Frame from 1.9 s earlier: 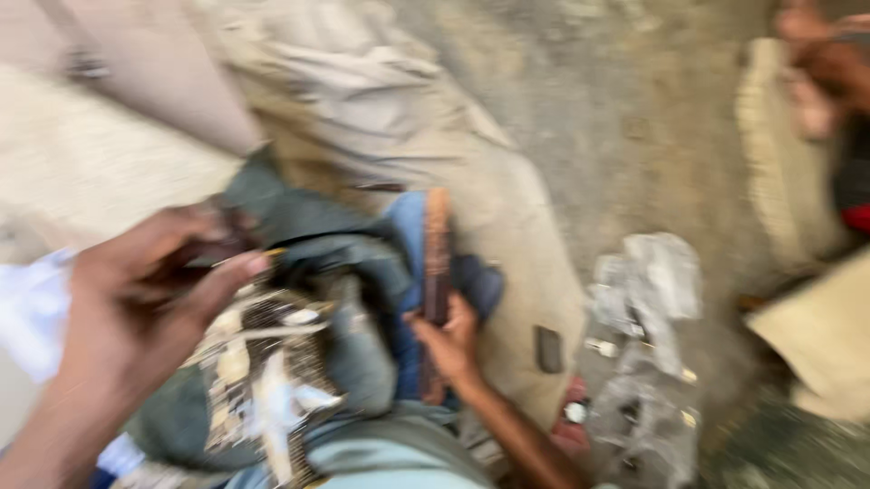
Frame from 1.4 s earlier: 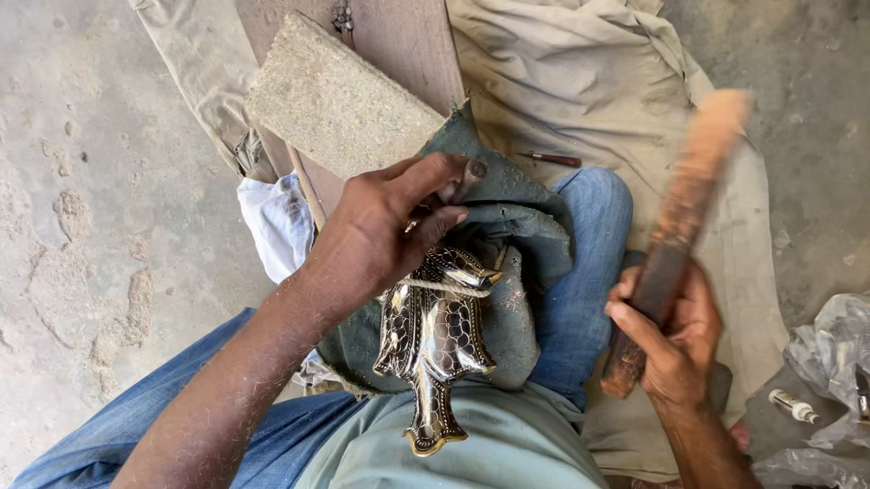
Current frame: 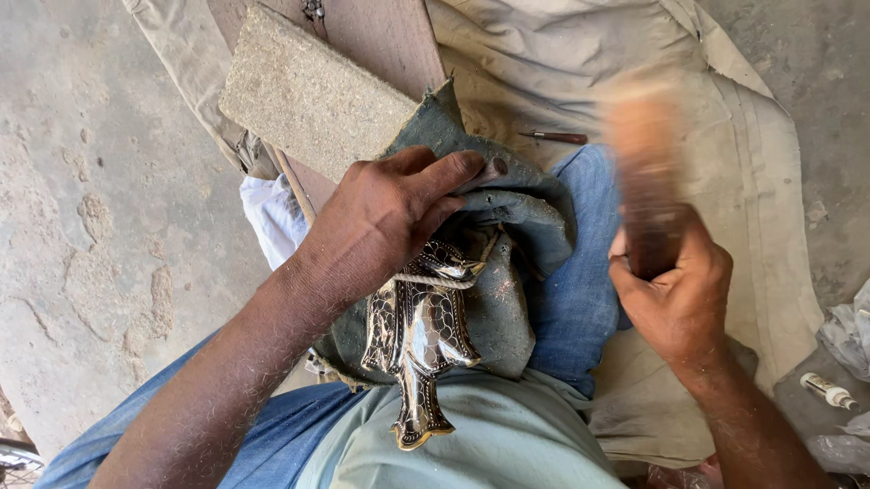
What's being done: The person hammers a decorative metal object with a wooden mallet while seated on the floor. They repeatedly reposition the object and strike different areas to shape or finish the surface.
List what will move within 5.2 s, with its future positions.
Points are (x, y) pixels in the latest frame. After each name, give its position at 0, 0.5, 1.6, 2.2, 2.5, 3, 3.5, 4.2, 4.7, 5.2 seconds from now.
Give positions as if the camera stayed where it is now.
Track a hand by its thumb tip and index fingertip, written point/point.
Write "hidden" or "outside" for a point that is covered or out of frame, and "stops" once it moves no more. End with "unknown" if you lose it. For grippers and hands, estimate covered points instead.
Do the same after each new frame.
wooden mallet stick: (650, 197) (608, 212) (603, 194) (612, 171) (656, 158) (655, 141) (595, 190) (602, 197) (629, 177) (597, 207)
small metal chisel: (483, 174) (470, 181) (457, 174) (451, 162) (453, 164) (452, 166) (452, 175) (458, 182) (460, 182) (467, 191)
left hand: (466, 207)/(482, 156) (461, 208)/(476, 158) (452, 205)/(460, 156) (446, 199)/(452, 148) (445, 202)/(453, 154) (444, 203)/(449, 153) (445, 204)/(452, 160) (452, 214)/(463, 163) (452, 217)/(464, 164) (453, 220)/(479, 171)
right hand: (618, 247)/(634, 208) (628, 245)/(637, 200) (635, 233)/(633, 181) (629, 212)/(638, 173) (636, 216)/(653, 182) (627, 217)/(642, 171) (638, 223)/(646, 178) (638, 234)/(646, 193) (620, 224)/(635, 199) (615, 236)/(627, 210)

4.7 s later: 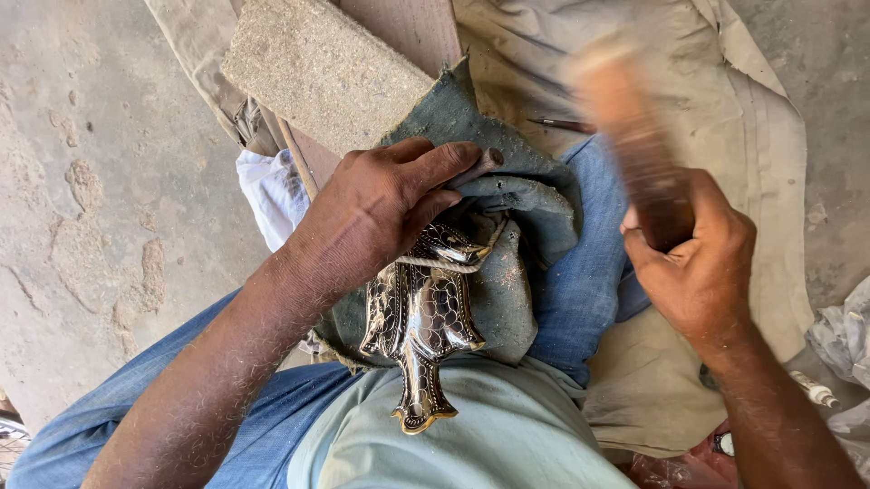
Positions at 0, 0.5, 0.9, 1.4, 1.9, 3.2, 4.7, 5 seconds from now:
wooden mallet stick: (644, 170) (609, 199) (605, 204) (628, 197) (616, 252) (686, 197) (661, 223) (605, 236)
small metal chisel: (474, 167) (481, 176) (481, 180) (468, 205) (246, 269) (488, 149) (487, 168) (481, 166)
left hand: (464, 203)/(479, 148) (465, 206)/(495, 157) (464, 209)/(496, 158) (451, 220)/(463, 191) (243, 283)/(235, 278) (469, 182)/(493, 128) (465, 197)/(499, 151) (472, 188)/(504, 150)
right hand: (631, 217)/(649, 192) (625, 229)/(639, 203) (624, 229)/(641, 206) (606, 254)/(629, 226) (579, 267)/(593, 259) (614, 271)/(645, 233) (595, 298)/(620, 265) (591, 297)/(620, 260)

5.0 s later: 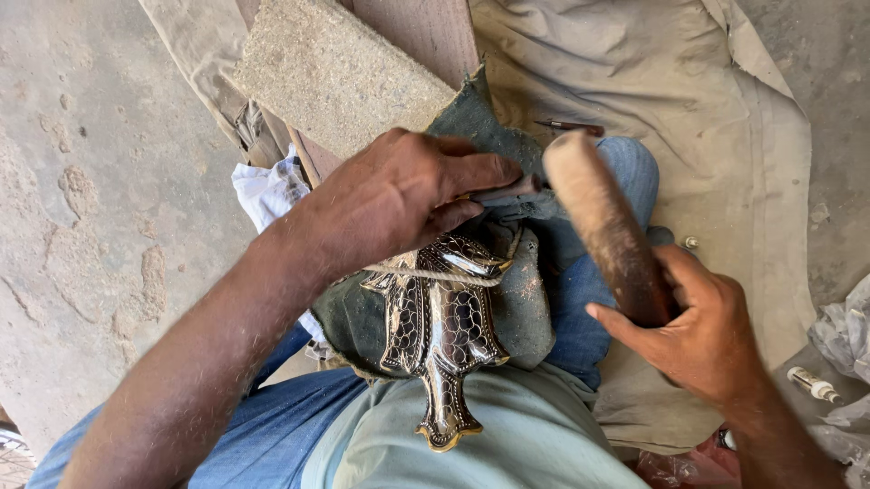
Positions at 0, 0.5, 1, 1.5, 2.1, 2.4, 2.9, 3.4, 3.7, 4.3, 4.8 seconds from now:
wooden mallet stick: (623, 251) (653, 256) (655, 201) (683, 183) (647, 197) (722, 183) (635, 220) (675, 205) (704, 205) (691, 200) (728, 168)
small metal chisel: (506, 189) (490, 175) (495, 173) (499, 176) (502, 185) (508, 189) (509, 194) (510, 195) (512, 196) (520, 195) (524, 187)
left hand: (496, 211)/(530, 173) (482, 208)/(497, 152) (488, 210)/(503, 151) (490, 213)/(511, 156) (491, 218)/(516, 163) (492, 224)/(522, 166) (490, 227)/(524, 173) (493, 224)/(530, 174) (490, 225)/(528, 175) (498, 221)/(538, 174) (497, 216)/(537, 172)
right hand: (607, 312)/(637, 275) (625, 305)/(637, 258) (664, 256)/(687, 208) (668, 251)/(690, 212) (648, 246)/(666, 218) (650, 251)/(666, 219) (649, 260)/(664, 223) (640, 255)/(666, 222) (650, 257)/(671, 223) (641, 255)/(667, 236) (610, 239)/(627, 216)

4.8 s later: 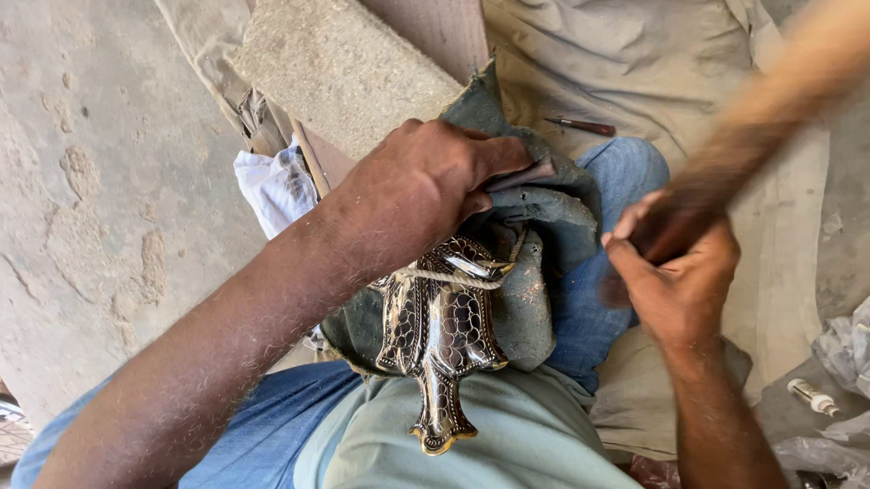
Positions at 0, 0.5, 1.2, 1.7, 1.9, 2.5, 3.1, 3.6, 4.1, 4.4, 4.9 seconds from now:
wooden mallet stick: (727, 156) (655, 230) (586, 296) stops
engraved brass ornament: (439, 319) (439, 319) (434, 306) outside (531, 274) (439, 282) (439, 282) (439, 282) (464, 236) (467, 191) (481, 141)
small metal chisel: (519, 175) (458, 170) (373, 268) (415, 256) (437, 426) (306, 285) hidden hidden hidden hidden (371, 356)
frayed rope loop: (440, 277) (440, 277) (431, 259) (440, 262) (471, 387) (363, 376) (363, 376) (363, 376) (363, 376) (426, 342) (398, 311)
rectangular stone block: (340, 73) (340, 73) (340, 73) (340, 73) (340, 73) (340, 73) (326, 65) (288, 32) (276, 94) stops
dark green cloth: (525, 228) (525, 228) (525, 228) (525, 228) (525, 228) (525, 228) (525, 228) (416, 183) (487, 312) stops
left hand: (491, 205)/(533, 160) (461, 204)/(479, 148) (377, 275)/(375, 248) (393, 268)/(395, 243) (425, 401)/(439, 384) (337, 281)/(331, 258) (340, 155)/(293, 95) (360, 117)/(376, 46) (409, 406)/(395, 345) (384, 340)/(406, 303) (361, 338)/(375, 306)
right hand: (607, 230)/(624, 206) (617, 276)/(639, 247) (434, 396)/(411, 368) outside (642, 203)/(644, 166) (519, 220)/(538, 174) (561, 220)/(563, 170) (504, 106)/(492, 49) (507, 289)/(512, 241) (497, 277)/(504, 235) (542, 305)/(549, 296)

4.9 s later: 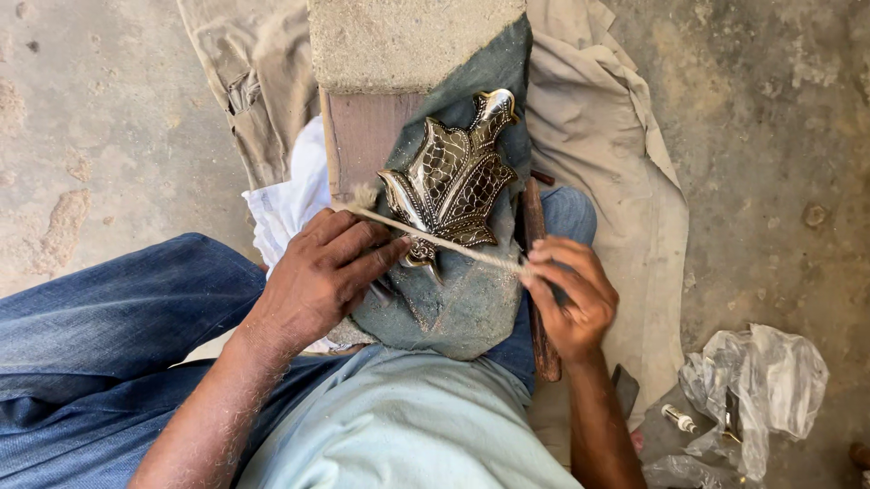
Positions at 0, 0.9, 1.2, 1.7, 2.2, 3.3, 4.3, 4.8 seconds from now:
wooden mallet stick: (540, 278) (556, 303) (671, 284) (721, 174) (670, 180) (660, 190) (646, 209) (710, 155)
small metal chisel: (385, 288) (492, 183) (512, 192) (513, 175) (525, 168) (525, 182) stops
frayed rope loop: (432, 239) (481, 253) stops
left hand: (371, 275)/(408, 235) (486, 223)/(492, 193) (506, 224)/(527, 184) (503, 208)/(511, 154) (518, 204)/(533, 157) (508, 218)/(526, 169) (513, 214)/(529, 162) (509, 217)/(522, 164)
right hand: (522, 273)/(530, 265) (540, 338)/(578, 297) (563, 337)/(586, 288) (629, 263)/(650, 222) (667, 245)/(671, 214) (654, 267)/(651, 237) (673, 259)/(666, 220) (662, 237)/(673, 193)

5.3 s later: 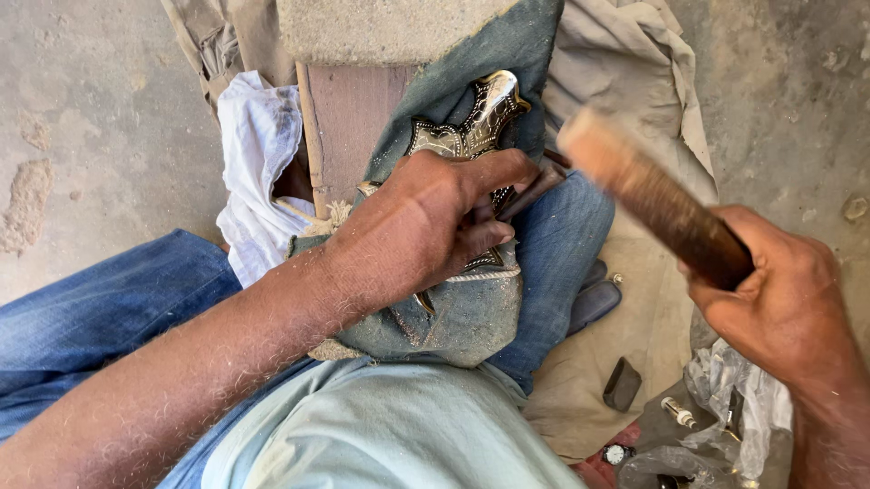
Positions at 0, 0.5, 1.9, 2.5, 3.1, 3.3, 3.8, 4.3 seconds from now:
wooden mallet stick: (669, 211) (763, 169) (686, 203) (671, 218) (651, 230) (641, 231) (757, 188) (686, 220)
right hand: (689, 276)/(688, 237) (682, 252)/(711, 200) (678, 275)/(683, 244) (678, 279)/(685, 237) (675, 292)/(672, 244) (691, 293)/(681, 251) (674, 261)/(689, 245) (652, 288)/(662, 267)

